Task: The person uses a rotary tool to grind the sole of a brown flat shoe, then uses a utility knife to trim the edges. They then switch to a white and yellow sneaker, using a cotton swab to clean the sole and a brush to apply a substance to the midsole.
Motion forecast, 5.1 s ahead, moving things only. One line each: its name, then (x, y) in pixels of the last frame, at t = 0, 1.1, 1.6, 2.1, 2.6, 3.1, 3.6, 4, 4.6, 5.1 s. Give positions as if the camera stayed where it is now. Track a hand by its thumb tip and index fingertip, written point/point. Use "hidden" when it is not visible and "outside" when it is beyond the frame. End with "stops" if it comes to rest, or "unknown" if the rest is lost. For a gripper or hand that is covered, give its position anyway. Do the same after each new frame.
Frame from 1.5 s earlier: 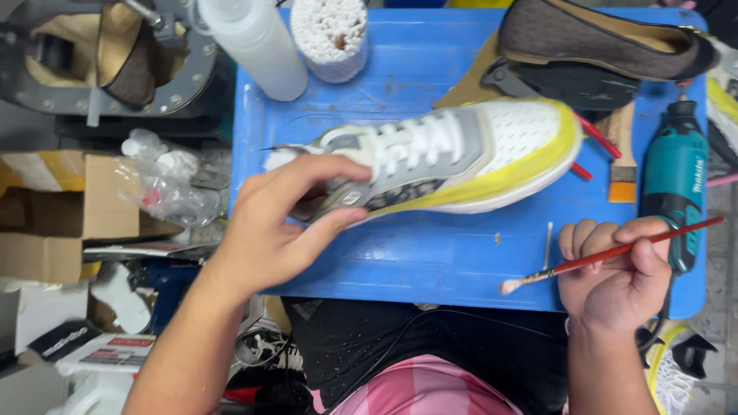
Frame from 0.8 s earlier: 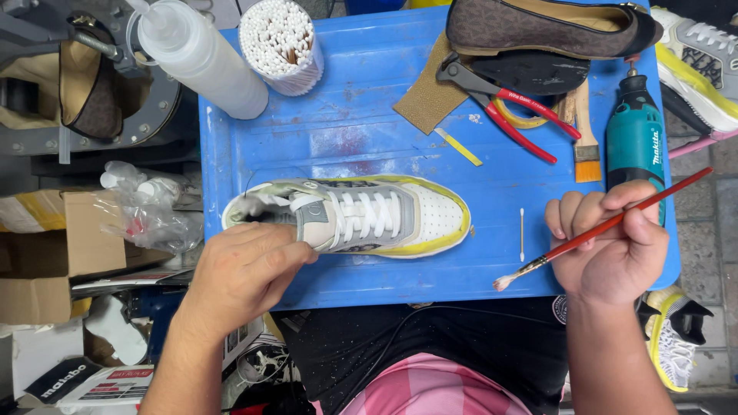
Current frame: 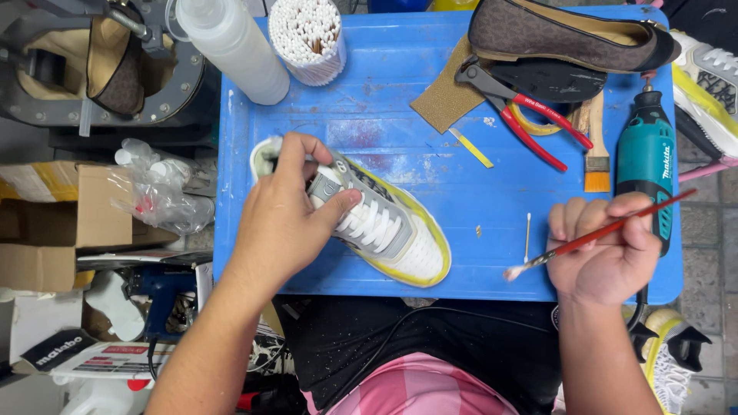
white and grey sneaker with yellow tape: (355, 213) (376, 200) (366, 217) (370, 182) (385, 194) (385, 198) (389, 184) stops
thin red-handled paintbrush: (600, 233) (632, 244) (618, 235) (579, 235) (571, 229) (566, 220) (553, 228) (557, 244) (516, 222) (534, 222)
left hand: (358, 191)/(321, 153) (339, 145)/(311, 130) (343, 185)/(314, 152) (320, 150)/(303, 106) (338, 166)/(324, 124) (336, 164)/(326, 125) (346, 144)/(327, 114) (337, 140)/(321, 112) (332, 141)/(317, 113) (331, 144)/(313, 115)
right hand: (639, 224)/(611, 229) (687, 234)/(644, 250) (661, 219)/(631, 236) (620, 218)/(593, 235) (612, 221)/(581, 233) (608, 218)/(574, 229) (591, 218)/(565, 230) (599, 238)/(567, 245) (560, 203)/(535, 228) (583, 204)/(554, 224)

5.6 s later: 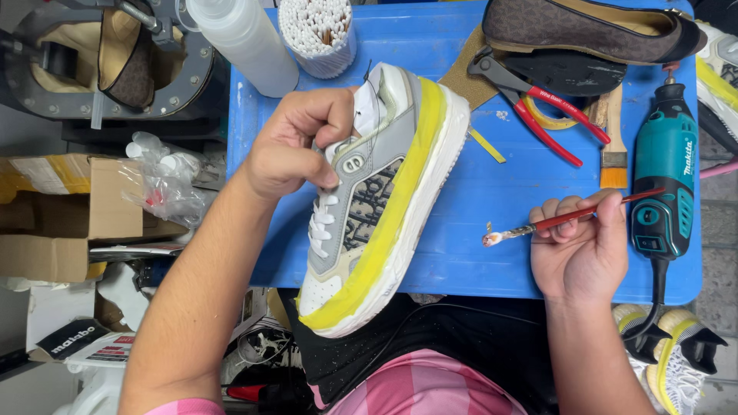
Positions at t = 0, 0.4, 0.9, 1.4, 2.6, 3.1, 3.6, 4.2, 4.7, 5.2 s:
white and grey sneaker with yellow tape: (383, 202) (386, 225) (388, 233) (390, 242) (390, 244) (396, 237) (396, 233) (394, 228) (389, 225) (386, 241)
thin red-handled paintbrush: (573, 216) (580, 212) (568, 212) (603, 192) (603, 198) (586, 245) (580, 255) (576, 260) (591, 240) (593, 220)
left hand: (325, 181)/(311, 140) (334, 209)/(319, 170) (345, 224)/(331, 184) (357, 243)/(340, 206) (353, 249)/(341, 207) (354, 238)/(342, 197) (351, 235)/(339, 193) (352, 223)/(337, 186) (327, 214)/(315, 180) (325, 225)/(311, 193)
right hand: (622, 199)/(587, 223) (629, 197)/(594, 219) (611, 198)/(586, 223) (649, 187)/(619, 205) (666, 202)/(639, 208) (631, 242)/(607, 245) (616, 262)/(603, 253) (601, 268)/(592, 257) (662, 240)/(622, 252) (642, 225)/(609, 233)

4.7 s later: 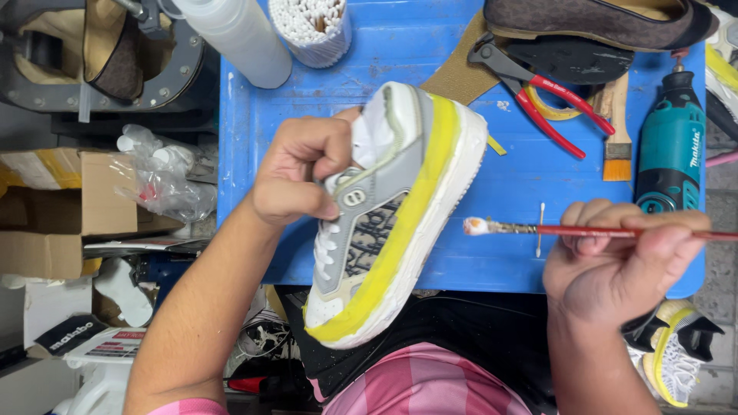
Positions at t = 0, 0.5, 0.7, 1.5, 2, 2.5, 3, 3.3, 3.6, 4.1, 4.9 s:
white and grey sneaker with yellow tape: (389, 219) (385, 235) (379, 239) (391, 186) (388, 191) (386, 175) (371, 151) (383, 142) (395, 142) (383, 144) (369, 174)
thin red-handled paintbrush: (601, 232) (603, 210) (610, 199) (602, 197) (615, 194) (649, 191) (618, 204) (610, 202) (608, 204) (615, 202) (609, 194)
left hand: (323, 208)/(310, 172) (321, 219)/(306, 186) (319, 223)/(302, 188) (396, 170)/(374, 152) (385, 164)/(364, 139) (346, 187)/(348, 151) (306, 158)/(319, 143) (310, 159)/(337, 145) (317, 162)/(349, 144) (313, 173)/(317, 138) (343, 205)/(350, 182)
right hand: (677, 232)/(633, 243) (656, 215)/(620, 223) (667, 208)/(621, 221) (643, 204)/(620, 205) (663, 203)/(628, 207) (707, 207)/(660, 207) (669, 199)/(628, 209) (661, 198)/(619, 210) (660, 204)/(619, 213) (672, 201)/(625, 213) (662, 212)/(635, 216)

